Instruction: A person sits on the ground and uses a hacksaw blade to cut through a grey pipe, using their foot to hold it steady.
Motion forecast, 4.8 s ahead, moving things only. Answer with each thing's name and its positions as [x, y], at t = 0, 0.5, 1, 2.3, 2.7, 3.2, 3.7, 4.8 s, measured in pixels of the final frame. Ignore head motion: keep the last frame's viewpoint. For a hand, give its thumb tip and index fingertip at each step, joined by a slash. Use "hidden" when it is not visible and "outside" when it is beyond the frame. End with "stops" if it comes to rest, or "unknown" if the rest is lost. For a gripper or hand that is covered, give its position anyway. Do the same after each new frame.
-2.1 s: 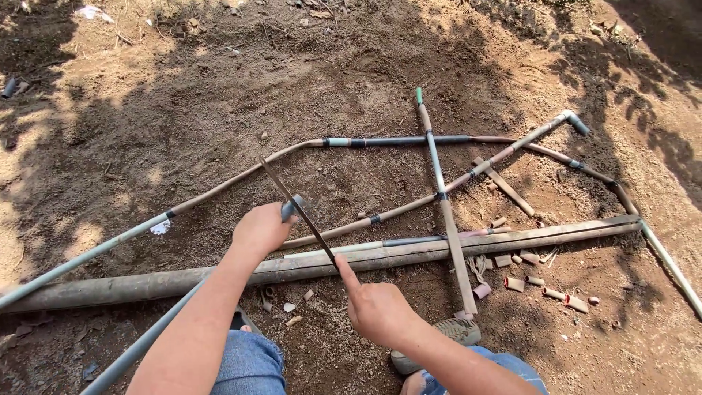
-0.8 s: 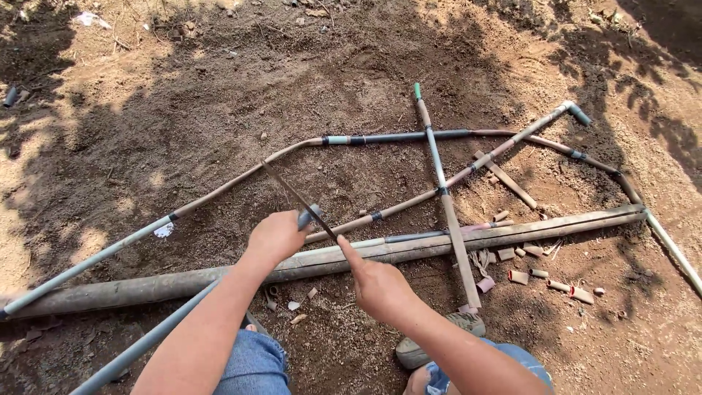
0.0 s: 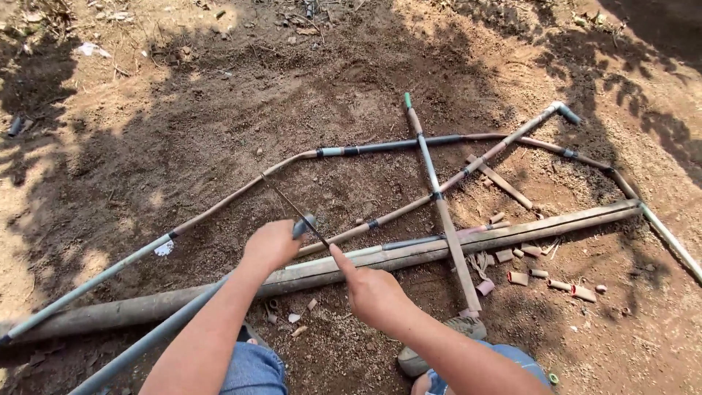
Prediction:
grey plastic pipe: [191, 309] [202, 306] [200, 308] [189, 314] [190, 314] [196, 305] [206, 296] [204, 292]
left hand: [299, 237]/[290, 248] [307, 247]/[294, 251] [310, 251]/[296, 255] [295, 232]/[281, 239] [296, 236]/[281, 241] [292, 237]/[278, 241] [299, 244]/[283, 249] [298, 241]/[284, 246]
right hand: [357, 285]/[337, 244] [356, 279]/[334, 237] [354, 284]/[331, 245] [345, 270]/[330, 249] [357, 274]/[332, 239] stops

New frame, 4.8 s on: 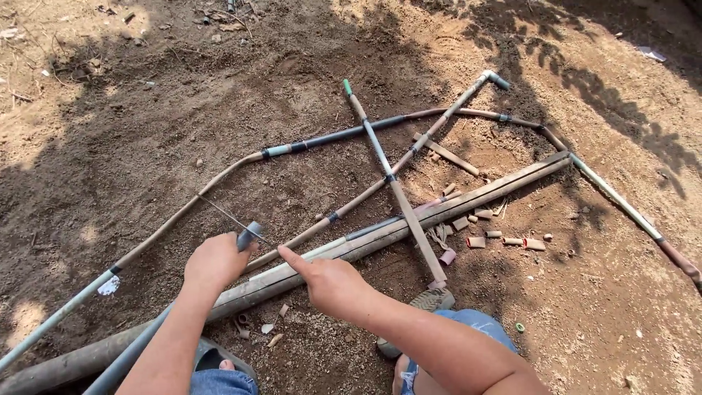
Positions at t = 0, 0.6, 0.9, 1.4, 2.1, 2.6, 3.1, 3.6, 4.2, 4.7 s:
grey plastic pipe: [157, 324] [156, 331] [151, 329] [151, 336] [150, 339] [150, 335] [144, 353] [135, 355] [138, 349] [146, 342]
left hand: [252, 250]/[239, 258] [255, 252]/[242, 261] [250, 255]/[240, 258] [257, 245]/[242, 257] [252, 251]/[240, 261] [243, 242]/[231, 263] [240, 242]/[230, 261] [248, 253]/[238, 265] [239, 246]/[228, 264] [254, 255]/[241, 265]
right hand: [314, 274]/[281, 247] [314, 271]/[281, 245] [314, 275]/[280, 246] [317, 276]/[287, 240] [321, 280]/[285, 244] [324, 287]/[289, 251] [327, 285]/[293, 251] [318, 281]/[286, 247] [320, 285]/[287, 251] [316, 280]/[286, 245]

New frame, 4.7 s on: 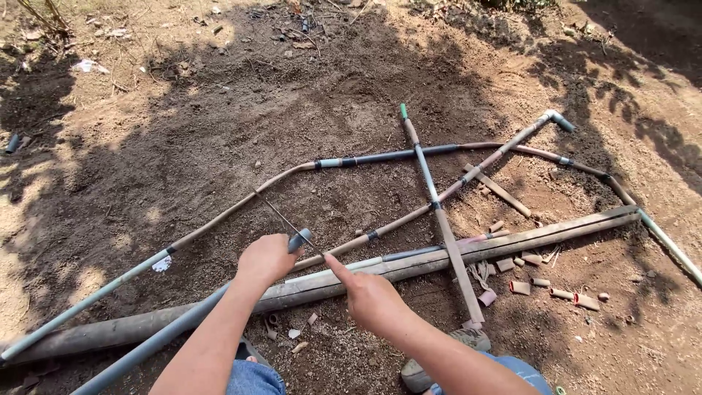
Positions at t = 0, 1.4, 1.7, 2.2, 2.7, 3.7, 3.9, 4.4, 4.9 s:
grey plastic pipe: [191, 318] [195, 319] [192, 315] [198, 310] [195, 307] [191, 333] [195, 327] [199, 340] [197, 311]
hacksaw blade with black taped handle: [294, 228] [289, 223] [292, 234] [290, 221] [289, 234] [292, 221] [291, 218] [297, 218] [293, 214]
left hand: [297, 254]/[283, 262] [298, 240]/[285, 257] [282, 240]/[270, 258] [296, 248]/[284, 252] [285, 251]/[273, 257] [297, 237]/[284, 241] [295, 231]/[286, 234] [284, 219]/[282, 220] [303, 241]/[292, 240]
right hand: [353, 290]/[329, 250] [352, 284]/[328, 247] [354, 289]/[328, 254] [352, 276]/[324, 245] [348, 286]/[320, 256] [353, 278]/[331, 245] [359, 274]/[338, 243] [371, 278]/[342, 246] [358, 273]/[329, 240]

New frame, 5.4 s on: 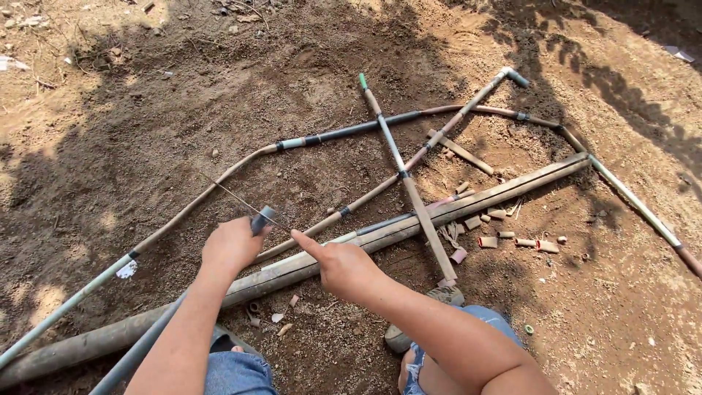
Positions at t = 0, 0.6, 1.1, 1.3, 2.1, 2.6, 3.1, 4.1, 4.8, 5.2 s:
grey plastic pipe: [171, 312] [184, 314] [174, 318] [182, 309] [167, 327] [172, 328] [169, 327] [141, 370] [154, 355] [138, 359]
hacksaw blade with black taped handle: [254, 208] [262, 218] [263, 217] [261, 224] [258, 227] [260, 223] [264, 217] [264, 227] [262, 216] [267, 215]
left hand: [266, 234]/[254, 239] [264, 232]/[255, 239] [272, 239]/[264, 244] [257, 234]/[248, 240] [248, 232]/[240, 251] [253, 231]/[244, 238] [272, 243]/[265, 249] [248, 231]/[241, 239] [267, 232]/[257, 240] [265, 235]/[257, 242]
right hand: [326, 259]/[295, 231] [329, 261]/[299, 237] [331, 263]/[300, 237] [333, 264]/[302, 240] [335, 275]/[305, 243] [332, 265]/[299, 239] [333, 265]/[298, 237] [345, 269]/[309, 242] [341, 258]/[308, 235] [338, 260]/[308, 236]

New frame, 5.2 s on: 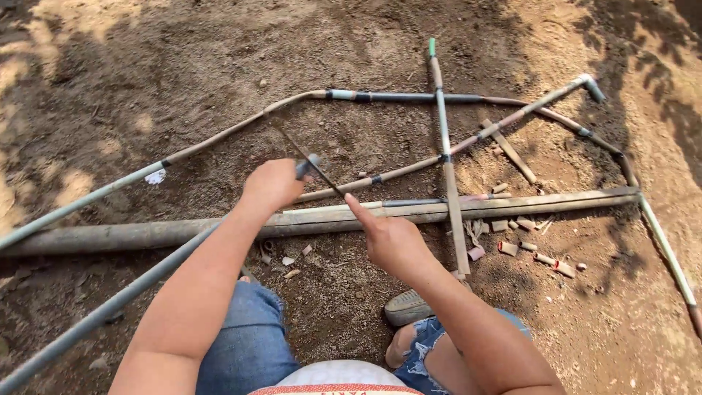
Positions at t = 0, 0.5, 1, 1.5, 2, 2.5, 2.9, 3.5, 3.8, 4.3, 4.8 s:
grey plastic pipe: [160, 270] [189, 249] [196, 253] [171, 250] [159, 282] [154, 277] [168, 273] [173, 273] [176, 268] [180, 269] [168, 279]
hacksaw blade with black taped handle: [314, 165] [306, 174] [309, 173] [303, 165] [304, 178] [320, 189] [318, 173] [337, 161] [372, 110] [308, 172] [297, 165]
left hand: [302, 183]/[291, 187] [283, 177]/[270, 180] [296, 184]/[285, 185] [295, 191]/[288, 190] [281, 180]/[273, 180] [277, 176]/[269, 175] [284, 172]/[271, 176] [284, 172]/[273, 174] [286, 171]/[274, 174] [290, 171]/[280, 177] [277, 169]/[274, 172]
right hand: [373, 230]/[349, 197] [371, 236]/[348, 206] [367, 237]/[340, 204] [371, 240]/[342, 201] [375, 254]/[347, 216] [390, 253]/[364, 210] [382, 225]/[365, 192] [386, 213]/[377, 189] [396, 199]/[398, 185] [358, 226]/[350, 235] [366, 241]/[342, 201]

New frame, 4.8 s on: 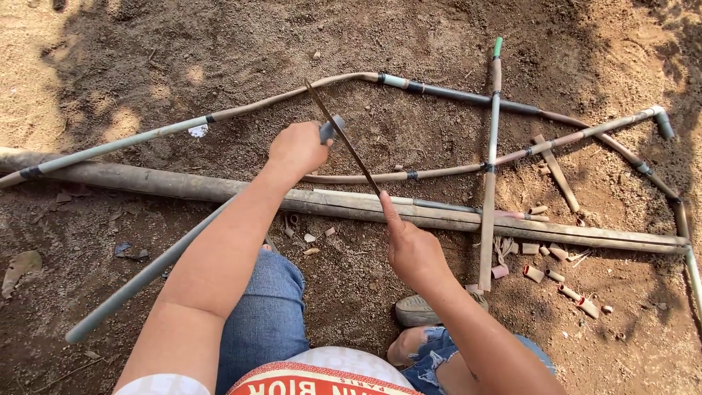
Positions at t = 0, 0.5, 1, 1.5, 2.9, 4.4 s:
grey plastic pipe: [202, 228] [203, 231] [215, 213] [216, 206] [225, 216] [244, 239]
hacksaw blade with black taped handle: [348, 145] [352, 145] [350, 132] [344, 132] [494, 213] [371, 153]
left hand: [324, 144]/[320, 147] [335, 154]/[322, 156] [343, 165]/[331, 167] [338, 171]/[320, 165] [330, 160]/[320, 151] [360, 161]/[350, 167]
right hand: [398, 235]/[384, 191] [395, 235]/[381, 191] [393, 215]/[382, 173] [393, 215]/[375, 173] [490, 223]/[478, 211] [413, 245]/[405, 197]

